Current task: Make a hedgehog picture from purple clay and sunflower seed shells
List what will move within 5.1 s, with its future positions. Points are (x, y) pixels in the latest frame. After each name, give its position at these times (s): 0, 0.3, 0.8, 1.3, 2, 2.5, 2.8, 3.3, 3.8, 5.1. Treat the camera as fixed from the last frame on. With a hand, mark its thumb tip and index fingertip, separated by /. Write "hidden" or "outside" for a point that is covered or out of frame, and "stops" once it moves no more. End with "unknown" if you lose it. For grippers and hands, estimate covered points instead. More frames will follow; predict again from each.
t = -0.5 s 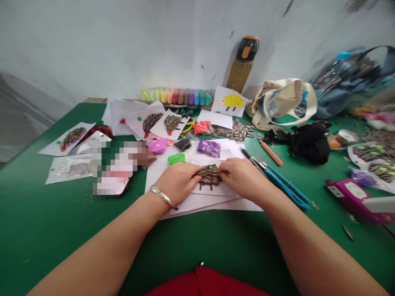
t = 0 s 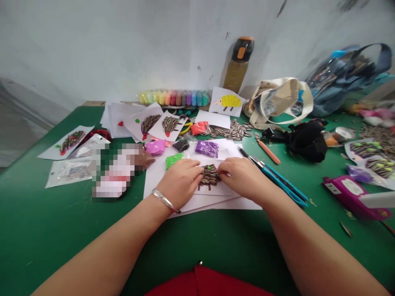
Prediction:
bag of green clay: (174, 160) (174, 160) (174, 160) (174, 160) (174, 160) (174, 160) (174, 160) (177, 160) (179, 160) (190, 166)
left hand: (202, 175)/(205, 172) (213, 182)/(217, 175) (214, 186)/(217, 174) (212, 184)/(215, 173) (212, 182)/(215, 173) (209, 180)/(212, 175) (207, 178)/(210, 173) (177, 163)/(177, 158) (178, 162)/(180, 154) (198, 171)/(199, 149)
right hand: (224, 172)/(222, 178) (224, 172)/(222, 179) (223, 173)/(222, 178) (220, 171)/(219, 178) (218, 172)/(218, 178) (221, 174)/(218, 181) (222, 172)/(217, 178) (227, 164)/(221, 169) (225, 163)/(219, 170) (212, 166)/(213, 171)

